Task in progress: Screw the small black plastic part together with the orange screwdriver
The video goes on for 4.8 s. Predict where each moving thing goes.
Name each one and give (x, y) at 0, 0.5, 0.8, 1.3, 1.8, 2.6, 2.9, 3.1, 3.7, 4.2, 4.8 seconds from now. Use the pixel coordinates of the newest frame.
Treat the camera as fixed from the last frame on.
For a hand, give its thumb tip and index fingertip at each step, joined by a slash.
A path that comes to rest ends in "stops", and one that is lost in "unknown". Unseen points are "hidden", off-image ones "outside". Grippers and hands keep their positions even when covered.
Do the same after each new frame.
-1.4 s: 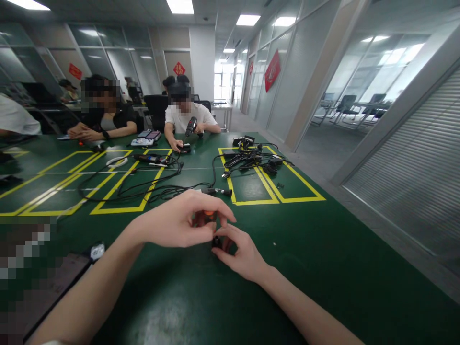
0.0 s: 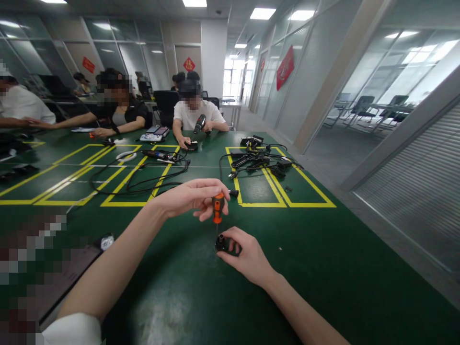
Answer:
left hand: (227, 192)/(227, 200) (232, 211)/(217, 204) (226, 193)/(233, 200) (214, 215)/(225, 212) (218, 209)/(233, 204) (222, 210)/(237, 202) (219, 208)/(239, 201) (217, 210)/(237, 201) (224, 210)/(240, 205) (224, 213)/(244, 210) (225, 214)/(240, 209)

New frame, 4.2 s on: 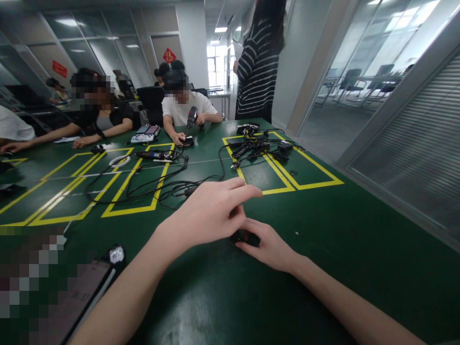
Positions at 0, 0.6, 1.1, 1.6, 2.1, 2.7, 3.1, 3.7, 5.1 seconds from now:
left hand: (237, 207)/(257, 200) (238, 207)/(253, 200) (235, 208)/(259, 194) (237, 204)/(268, 184) (241, 205)/(267, 188) (237, 204)/(274, 177) (237, 208)/(270, 186) (238, 209)/(265, 191) (238, 207)/(266, 193)

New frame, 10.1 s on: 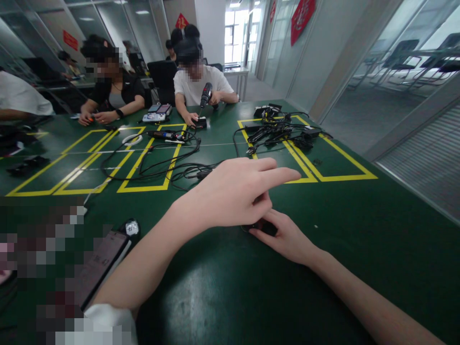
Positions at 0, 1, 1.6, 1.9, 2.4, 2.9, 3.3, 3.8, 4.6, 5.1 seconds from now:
orange and black screwdriver: (259, 202) (258, 200) (254, 204) (254, 186) (257, 199) (258, 191) (260, 187) (262, 181) (254, 192) (258, 190)
small black plastic part: (263, 227) (263, 226) (264, 229) (252, 223) (252, 223) (252, 222) (259, 229) (253, 225) stops
left hand: (263, 190)/(292, 182) (262, 191)/(288, 184) (266, 191)/(294, 186) (276, 186)/(304, 194) (263, 177)/(292, 198) (282, 196)/(276, 195) (293, 193)/(265, 193) (276, 189)/(305, 180) (257, 206)/(299, 197) (275, 184)/(286, 166)
right hand: (252, 228)/(249, 225) (253, 227)/(249, 226) (252, 229)/(245, 209) (252, 228)/(241, 213) stops

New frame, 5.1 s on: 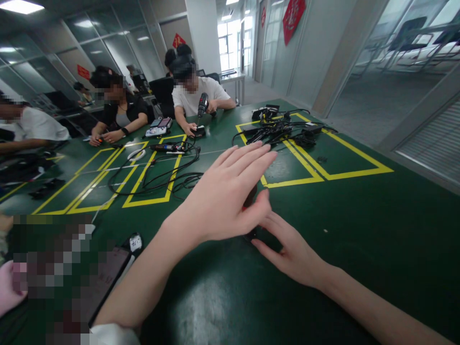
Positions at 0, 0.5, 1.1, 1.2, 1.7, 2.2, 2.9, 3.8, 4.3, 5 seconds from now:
orange and black screwdriver: (251, 198) hidden hidden hidden hidden (252, 218) (246, 213) (253, 187) (244, 210) (246, 212)
small black plastic part: (256, 233) (254, 232) (256, 233) (257, 235) (262, 236) (267, 240) (262, 237) (255, 236) (258, 239) (260, 240)
left hand: (267, 191)/(278, 171) (279, 209)/(244, 201) (266, 200)/(295, 182) (281, 210)/(272, 194) (261, 199)/(299, 181) (268, 205)/(285, 191) (268, 207)/(274, 192) (258, 200)/(275, 190) (251, 202)/(273, 193) (255, 205)/(274, 196)

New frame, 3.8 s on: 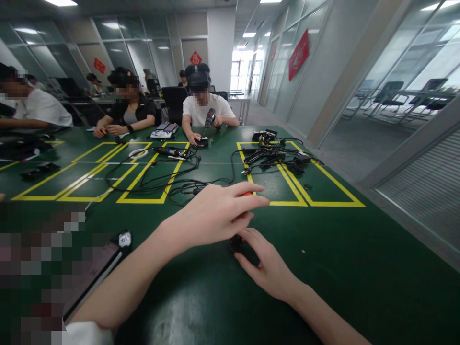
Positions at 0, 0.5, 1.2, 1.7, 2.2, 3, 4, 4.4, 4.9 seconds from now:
orange and black screwdriver: (246, 201) (235, 220) (236, 223) (236, 223) (236, 219) (235, 220) (237, 223) (220, 224) (208, 225)
left hand: (249, 213)/(264, 206) (242, 214)/(262, 209) (245, 217)/(263, 212) (247, 212)/(264, 211) (244, 215)/(263, 208) (243, 213)/(262, 208) (250, 215)/(263, 211) (248, 210)/(263, 208) (221, 217)/(226, 212)

